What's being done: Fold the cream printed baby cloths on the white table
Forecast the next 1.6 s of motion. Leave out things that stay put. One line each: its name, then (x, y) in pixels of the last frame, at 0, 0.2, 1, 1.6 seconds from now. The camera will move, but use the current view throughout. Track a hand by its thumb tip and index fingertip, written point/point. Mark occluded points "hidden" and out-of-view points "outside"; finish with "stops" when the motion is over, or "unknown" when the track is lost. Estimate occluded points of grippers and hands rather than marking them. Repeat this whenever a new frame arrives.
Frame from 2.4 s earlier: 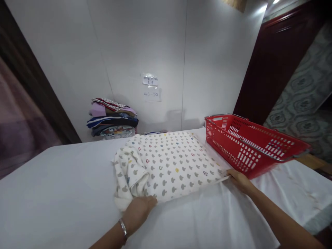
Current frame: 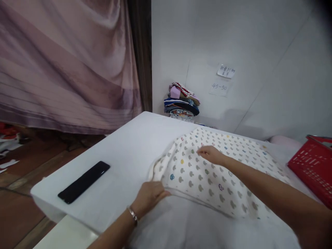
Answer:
cream printed baby cloth: (215, 169) (208, 167) (214, 148) (220, 170)
left hand: (168, 191)/(161, 195) (181, 210)/(170, 208) (181, 211)/(171, 211) (178, 210)/(168, 211)
right hand: (199, 153)/(196, 155) (182, 137)/(179, 137) (172, 135)/(174, 135) (210, 148)/(209, 146)

